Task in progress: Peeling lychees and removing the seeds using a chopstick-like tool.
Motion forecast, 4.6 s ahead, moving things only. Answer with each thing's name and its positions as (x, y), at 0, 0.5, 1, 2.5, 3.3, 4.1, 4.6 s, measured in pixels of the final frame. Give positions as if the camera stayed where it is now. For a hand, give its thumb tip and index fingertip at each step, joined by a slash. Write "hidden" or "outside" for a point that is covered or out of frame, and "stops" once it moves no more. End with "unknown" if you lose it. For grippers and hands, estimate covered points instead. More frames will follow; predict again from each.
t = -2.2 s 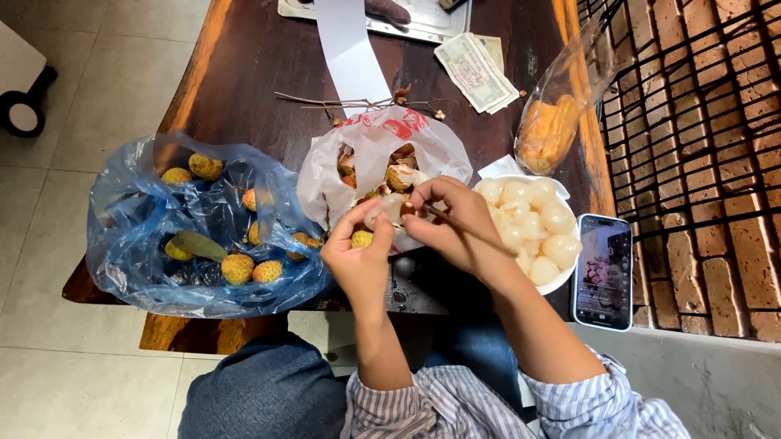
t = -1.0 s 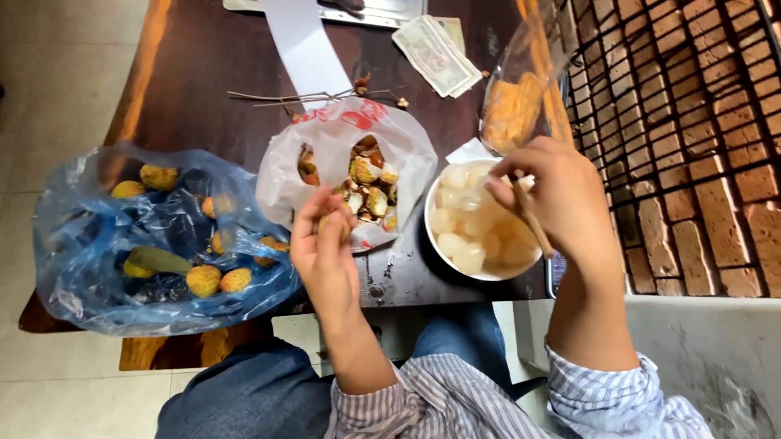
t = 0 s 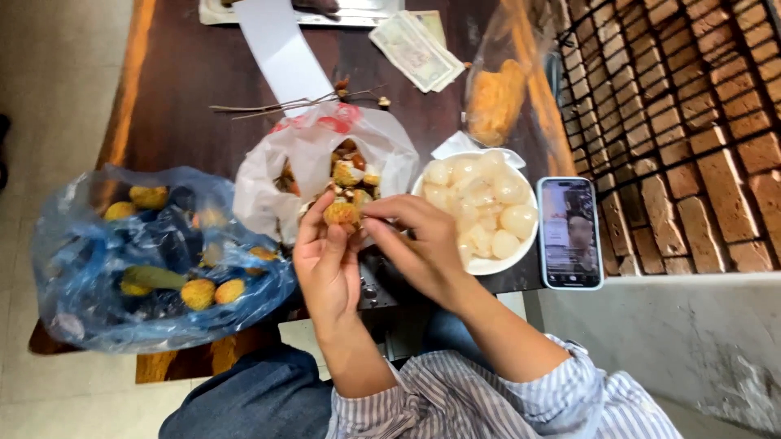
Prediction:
wooden-handled pitting tool: (464, 264) (408, 269) (398, 272) (437, 247) hidden hidden (624, 275)
yellow-skinned lychee: (342, 215) (345, 225) hidden (337, 240) (298, 251) (306, 234) (312, 236)
left hand: (334, 223)/(324, 199) (317, 216)/(334, 214) (326, 219)/(338, 227) (304, 229)/(328, 230) (267, 263)/(277, 244) (284, 244)/(288, 228) (288, 239)/(291, 230)
right hand: (365, 226)/(364, 211) (353, 233)/(354, 216) (354, 241)/(359, 242) (357, 230)/(349, 221) (336, 180)/(332, 163) (460, 277)/(445, 243) (596, 241)/(586, 207)

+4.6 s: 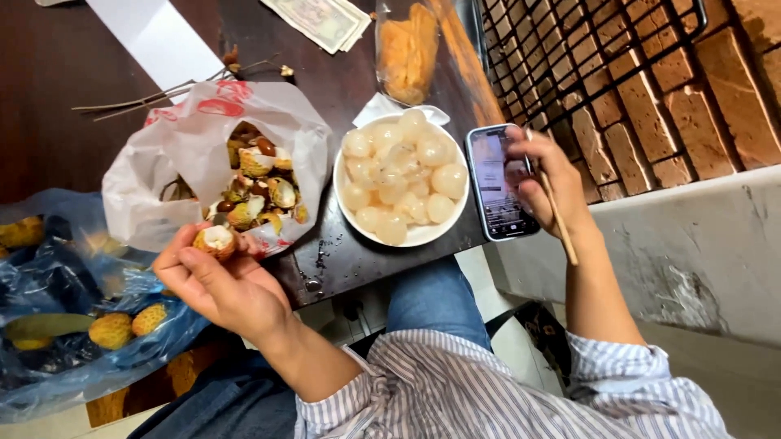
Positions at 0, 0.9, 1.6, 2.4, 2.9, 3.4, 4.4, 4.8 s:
wooden-handled pitting tool: (556, 213) (573, 177) hidden hidden (549, 190) (575, 226) (575, 175) (585, 174)
yellow-skinned lychee: (216, 241) (214, 245) (208, 249) (200, 251) (195, 257) (192, 255) (194, 258) (192, 261)
white paper tissue: (386, 110) (386, 110) (386, 110) (529, 159) (497, 120) (499, 187) (544, 153) (542, 148)
left hand: (183, 252)/(190, 239) (179, 252)/(190, 241) (171, 257)/(182, 247) (166, 258)/(179, 251) (162, 263)/(175, 256) (160, 261)/(174, 252) (160, 263)/(174, 255) (158, 267)/(174, 258)
right hand: (525, 185)/(513, 149) (553, 143)/(542, 109) (460, 139)/(456, 108) (556, 179)/(563, 181) (499, 150)/(499, 156) (505, 189)/(510, 184) (526, 156)/(544, 137) (539, 146)/(543, 145)

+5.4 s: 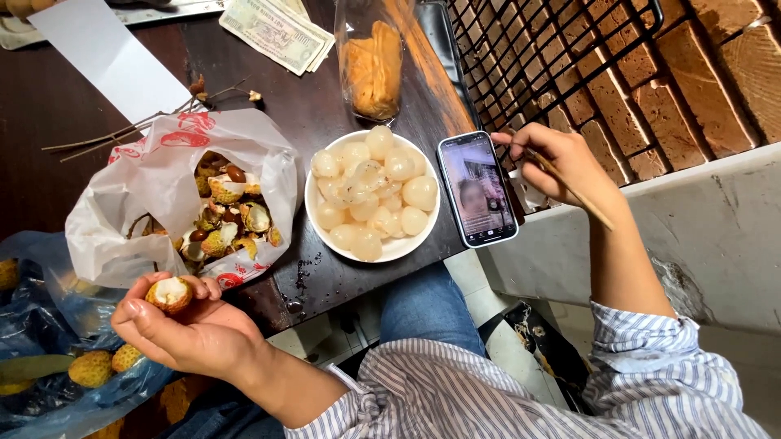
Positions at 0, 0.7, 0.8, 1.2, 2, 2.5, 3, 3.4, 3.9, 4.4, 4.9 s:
wooden-handled pitting tool: (564, 182) (566, 185) (573, 190) (574, 232) (517, 172) (475, 99) (499, 162) (524, 138) (330, 320) (287, 298) (289, 294)
yellow-skinned lychee: (168, 295) (167, 295) (167, 296) (167, 291) (167, 294) (165, 294) (167, 293) (168, 294) (189, 262) stops
white paper tissue: hidden hidden hidden (525, 222) (477, 157) (413, 94) stops
left hand: (134, 304)/(150, 293) (133, 305)/(151, 293) (133, 305)/(151, 292) (133, 303)/(149, 289) (130, 304)/(150, 292) (129, 305)/(148, 292) (131, 306)/(148, 290) (135, 306)/(149, 293) (189, 282)/(161, 272) (188, 276)/(160, 271) (195, 274)/(161, 270)
right hand: (517, 162)/(517, 158) (521, 160)/(519, 161) (520, 165)/(524, 166) (525, 217)/(536, 204) (481, 135)/(487, 137) (428, 70)/(450, 62) (471, 175)/(472, 130) (482, 115)/(503, 93) (255, 247)/(228, 226) (225, 262)/(206, 245) (214, 268)/(211, 255)

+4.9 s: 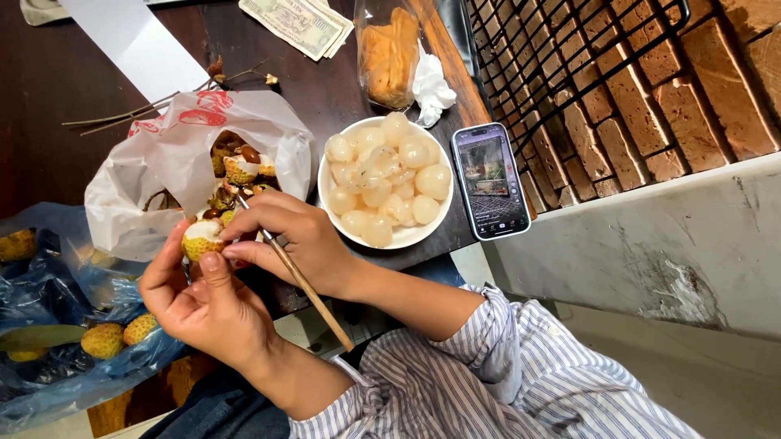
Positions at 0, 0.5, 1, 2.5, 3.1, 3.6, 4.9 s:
wooden-handled pitting tool: (300, 280) (275, 283) (276, 284) (299, 261) (303, 288) (306, 299) (309, 305)
yellow-skinned lychee: (204, 240) (174, 261) (165, 262) (167, 259) (191, 252) (186, 269) (203, 299)
left hand: (210, 254)/(175, 247) (174, 279)/(142, 261) (166, 281)/(139, 263) (168, 274)/(135, 258) (193, 260)/(177, 239) (167, 276)/(176, 241) (180, 279)/(207, 267)
right hand: (229, 249)/(227, 235) (191, 270)/(199, 256) (184, 270)/(184, 260) (192, 251)/(200, 249) (204, 241)/(209, 256) (200, 264)/(192, 256) (199, 306)/(193, 291)

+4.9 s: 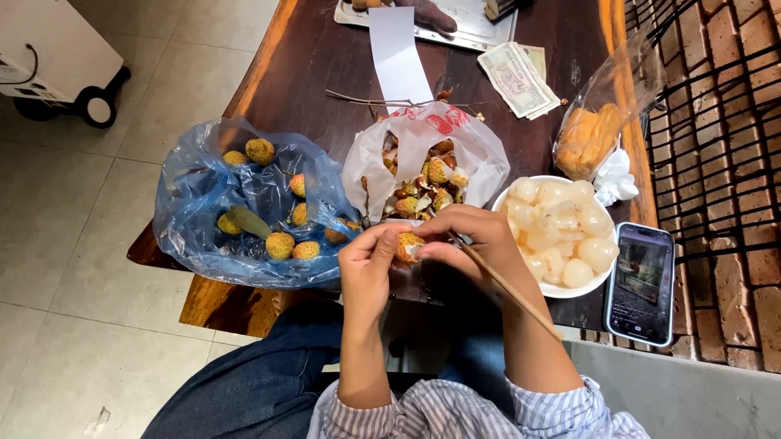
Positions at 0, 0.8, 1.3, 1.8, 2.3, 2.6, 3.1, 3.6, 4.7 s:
wooden-handled pitting tool: (502, 282) (495, 274) (506, 263) (503, 263) (479, 216) (484, 234) (492, 269) (491, 272) (471, 293)
yellow-skinned lychee: (409, 246) (411, 245) (413, 248) (424, 246) (379, 224) (388, 224) (388, 226) (386, 224) (390, 231)
left hand: (394, 226)/(407, 228) (400, 228)/(413, 229) (401, 238)/(413, 232) (411, 246)/(418, 236) (382, 239)/(356, 218) (392, 240)/(367, 221) (391, 243)/(367, 229) (399, 238)/(367, 216) (402, 239)/(371, 238)
right hand: (418, 247)/(418, 235) (424, 229)/(424, 233) (427, 236)/(427, 240) (432, 219)/(437, 222) (455, 169)/(457, 157) (403, 241)/(407, 218) (406, 234)/(406, 221) (414, 220)/(411, 211) (408, 226)/(407, 225)

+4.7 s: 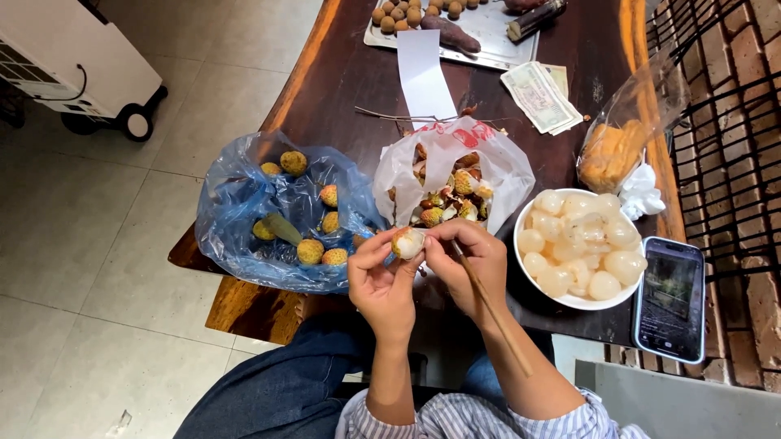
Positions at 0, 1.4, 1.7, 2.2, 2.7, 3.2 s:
wooden-handled pitting tool: (488, 305) (512, 299) (520, 305) (514, 314) (527, 306) (500, 259)
yellow-skinned lychee: (408, 243) (411, 246) (417, 247) (423, 250) (419, 253) (414, 244)
left hand: (420, 251)/(390, 249) (417, 260)/(393, 240) (421, 263)/(398, 240) (425, 266)/(405, 240) (410, 266)/(415, 244) (406, 257)/(405, 223)
right hand: (426, 238)/(425, 237) (433, 243)/(430, 241) (437, 245)/(435, 237) (442, 245)/(443, 249) (444, 248)/(449, 247) (463, 203)/(464, 178)

